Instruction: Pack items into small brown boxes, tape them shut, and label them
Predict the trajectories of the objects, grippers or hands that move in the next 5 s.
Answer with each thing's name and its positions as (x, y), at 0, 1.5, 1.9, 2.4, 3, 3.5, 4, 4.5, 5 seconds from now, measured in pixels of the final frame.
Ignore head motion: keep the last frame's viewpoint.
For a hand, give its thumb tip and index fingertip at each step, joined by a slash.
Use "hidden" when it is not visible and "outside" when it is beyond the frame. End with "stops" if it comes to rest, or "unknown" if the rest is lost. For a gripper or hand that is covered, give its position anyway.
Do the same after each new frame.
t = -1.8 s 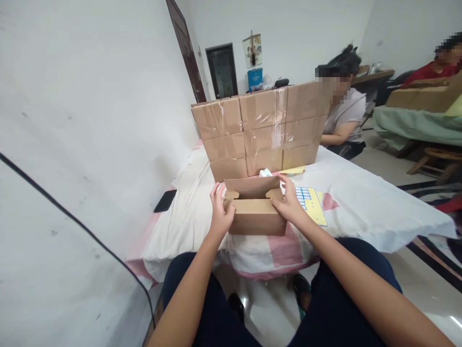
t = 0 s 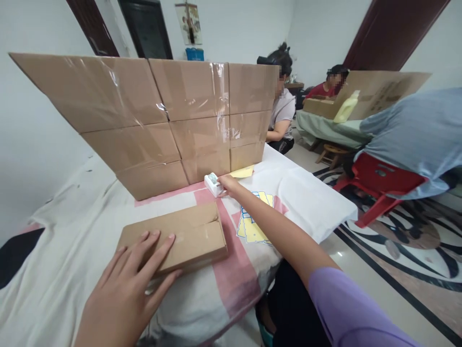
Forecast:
small brown cardboard box: (177, 241) (173, 241) (173, 240) (175, 239) (178, 246) (179, 247) (171, 267) (139, 294) (163, 278)
left hand: (174, 272)/(172, 235) (157, 278)/(165, 249) (157, 282)/(164, 250) (157, 283)/(164, 251) (159, 273)/(167, 246) (159, 270)/(167, 244) (151, 269)/(153, 250) (160, 306)/(159, 299) (125, 301)/(128, 311)
right hand: (215, 183)/(217, 180) (221, 186)/(225, 186) (219, 188)/(220, 189) (218, 190)/(219, 190) (218, 185)/(218, 187) (219, 184)/(220, 186) (202, 203)/(212, 219) (157, 338)/(202, 326) (190, 246)/(177, 228)

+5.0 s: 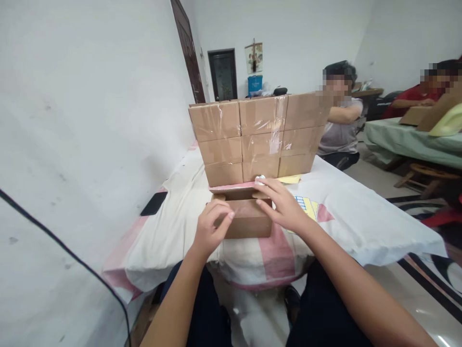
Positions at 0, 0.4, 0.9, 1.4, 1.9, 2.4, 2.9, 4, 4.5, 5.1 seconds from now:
left hand: (231, 214)/(232, 217) (221, 205)/(223, 210) (229, 187)/(224, 192) (232, 196)/(229, 199) (234, 200)/(229, 198) (234, 199)/(228, 195) (234, 202)/(228, 195) (236, 203)/(229, 198) (236, 197)/(231, 198) (237, 203)/(234, 195)
right hand: (257, 203)/(251, 192) (253, 203)/(245, 194) (255, 205)/(245, 199) (254, 205)/(244, 199) (254, 205)/(244, 200) (254, 205)/(243, 200) (254, 205)/(243, 199) (254, 206)/(243, 200) (254, 205)/(243, 200) (250, 215)/(246, 200)

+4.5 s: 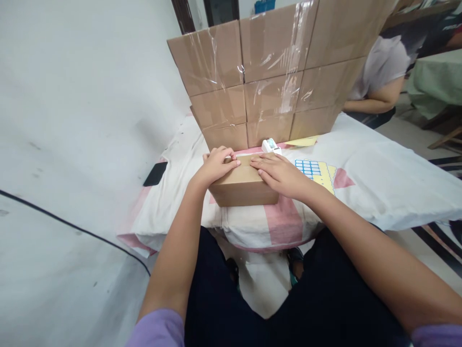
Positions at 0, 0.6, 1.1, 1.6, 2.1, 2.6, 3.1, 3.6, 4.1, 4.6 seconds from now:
small brown cardboard box: (243, 180) (242, 182) (242, 192) (397, 133) (363, 119) (354, 121) stops
left hand: (239, 162)/(234, 163) (240, 169)/(237, 160) (242, 171)/(239, 164) (236, 198)/(234, 183) (238, 205)/(241, 181) (228, 191)/(232, 185) (201, 168)/(202, 167) (196, 168)/(196, 169) (195, 127)/(184, 124) (189, 130)/(169, 124)
right hand: (260, 171)/(247, 165) (256, 183)/(251, 166) (266, 205)/(259, 181) (406, 127)/(416, 123) (359, 112)/(370, 108) (240, 146)/(234, 138) (192, 144)/(196, 136) (199, 138)/(210, 128) (197, 129)/(202, 115) (201, 132)/(199, 124)

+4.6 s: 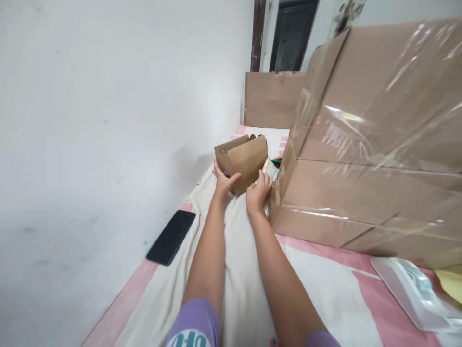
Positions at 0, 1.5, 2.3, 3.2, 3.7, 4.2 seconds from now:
small brown cardboard box: (242, 164) outside outside outside hidden hidden
white packet with red-brown diamonds: (269, 171) outside hidden outside hidden hidden
left hand: (239, 174)/(214, 158) outside unknown
right hand: (257, 185)/(257, 171) outside unknown

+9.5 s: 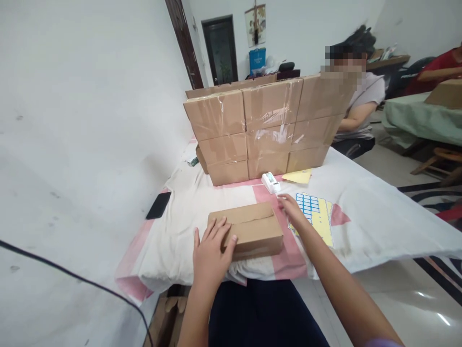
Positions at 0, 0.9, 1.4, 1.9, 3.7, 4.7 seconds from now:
left hand: (227, 237)/(232, 226) (234, 240)/(232, 228) (234, 239)/(232, 227) (233, 239)/(232, 226) (231, 243)/(229, 222) (172, 202)/(165, 203)
right hand: (278, 199)/(277, 196) (271, 177)/(271, 179) (274, 179)/(273, 182) (276, 183)/(274, 187) (272, 187)/(277, 187) (273, 188)/(280, 190)

